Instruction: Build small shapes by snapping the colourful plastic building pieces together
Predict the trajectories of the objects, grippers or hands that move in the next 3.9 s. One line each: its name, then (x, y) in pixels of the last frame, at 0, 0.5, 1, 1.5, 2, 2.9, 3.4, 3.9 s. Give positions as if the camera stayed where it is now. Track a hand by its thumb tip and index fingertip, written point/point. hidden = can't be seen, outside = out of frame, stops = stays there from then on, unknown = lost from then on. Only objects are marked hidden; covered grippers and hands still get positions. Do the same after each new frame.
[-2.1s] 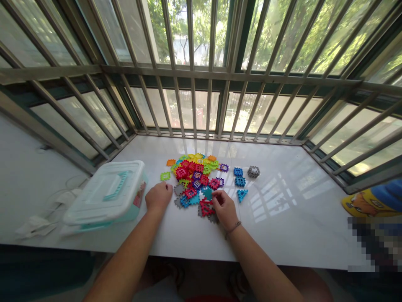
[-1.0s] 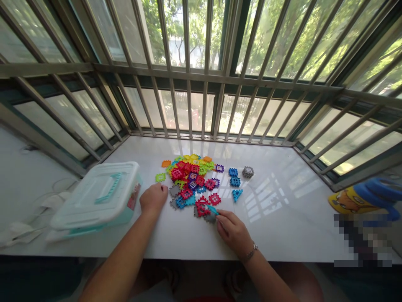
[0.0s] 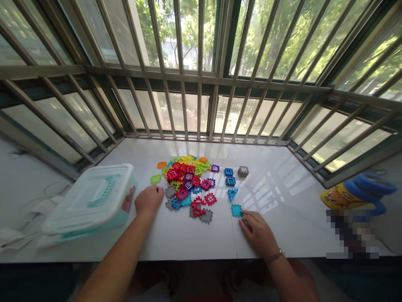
right hand: (242, 221)/(241, 222) (242, 222)/(240, 220) (242, 221)/(240, 218) (243, 221)/(240, 219) (243, 221)/(241, 218) (234, 171)/(227, 164) (230, 176)/(224, 166) (230, 175)/(224, 168)

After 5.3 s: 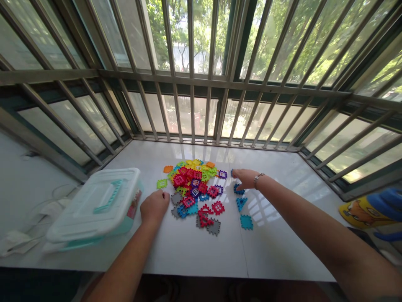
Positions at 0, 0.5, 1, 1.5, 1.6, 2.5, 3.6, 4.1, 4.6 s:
stack of blue window tiles: (239, 190) (238, 187) (236, 182) stops
turquoise triangle tile: (241, 203) (241, 203) (241, 203) (241, 203) (241, 203) (239, 204) (237, 194) stops
right hand: (238, 190)/(234, 179) (240, 195)/(235, 184) (239, 188)/(234, 179) (239, 188)/(234, 179) (239, 188)/(234, 179) (242, 204)/(235, 207) (240, 195)/(235, 196) (241, 194)/(233, 195) (251, 230)/(244, 216)

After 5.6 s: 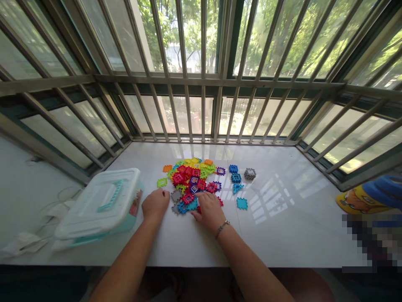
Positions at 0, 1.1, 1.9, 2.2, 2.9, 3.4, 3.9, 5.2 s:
turquoise solid square tile: (193, 206) (234, 218) (242, 203) stops
right hand: (194, 212)/(194, 196) (235, 224)/(238, 211) (244, 208)/(246, 198) stops

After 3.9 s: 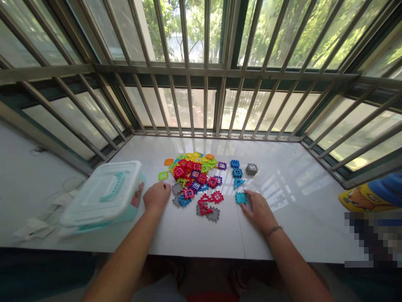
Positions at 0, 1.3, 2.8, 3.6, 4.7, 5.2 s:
crimson lattice square tile: (217, 197) (217, 197) hidden hidden (221, 204) (222, 204)
purple tile with white window: (195, 174) (195, 174) (199, 198) (197, 203) stops
right hand: (243, 204)/(244, 192) (243, 202)/(244, 191) (190, 183)/(195, 169) (209, 183)/(205, 181) (218, 208)/(217, 206) (207, 209)/(209, 200)

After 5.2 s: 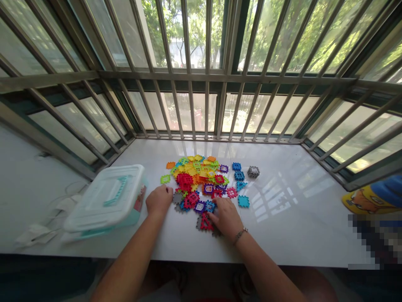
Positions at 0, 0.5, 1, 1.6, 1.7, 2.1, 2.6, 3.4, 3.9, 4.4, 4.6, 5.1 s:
blue four-pane window tile: (210, 206) (240, 237) (247, 245) (249, 223) (249, 211) (246, 179) (240, 173) stops
right hand: (210, 212)/(212, 203) (248, 231)/(238, 220) (253, 256)/(246, 234) (252, 230)/(251, 214) (252, 217)/(253, 202) (246, 184)/(245, 170) (243, 176)/(239, 163) (242, 179)/(237, 165) (241, 178)/(238, 165) (201, 202)/(199, 198) (188, 213)/(185, 201) (195, 203)/(194, 204)

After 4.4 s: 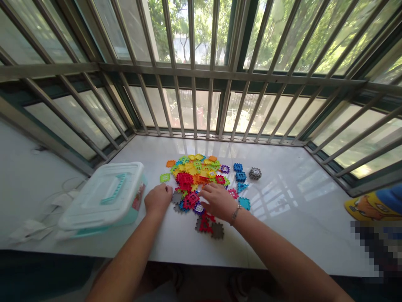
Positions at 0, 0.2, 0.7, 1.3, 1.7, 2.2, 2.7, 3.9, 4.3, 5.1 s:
blue four-pane window tile: hidden hidden hidden (186, 207) (186, 207) (186, 207) (184, 209) (192, 200) (227, 225) (236, 227)
blue openwork square tile: hidden hidden hidden (196, 197) (194, 196) (191, 200) hidden (194, 198) (232, 227) (259, 224)
red window tile: (191, 200) (188, 201) (192, 199) (210, 208) hidden hidden hidden hidden (213, 209) (213, 209)
right hand: (201, 203)/(199, 198) (187, 213)/(185, 201) (195, 204)/(194, 205) (213, 212)/(208, 210) (192, 205)/(193, 203) (190, 201)/(191, 201) (187, 201)/(187, 203) (192, 206)/(196, 198) (230, 230)/(229, 222) (265, 232)/(257, 218)

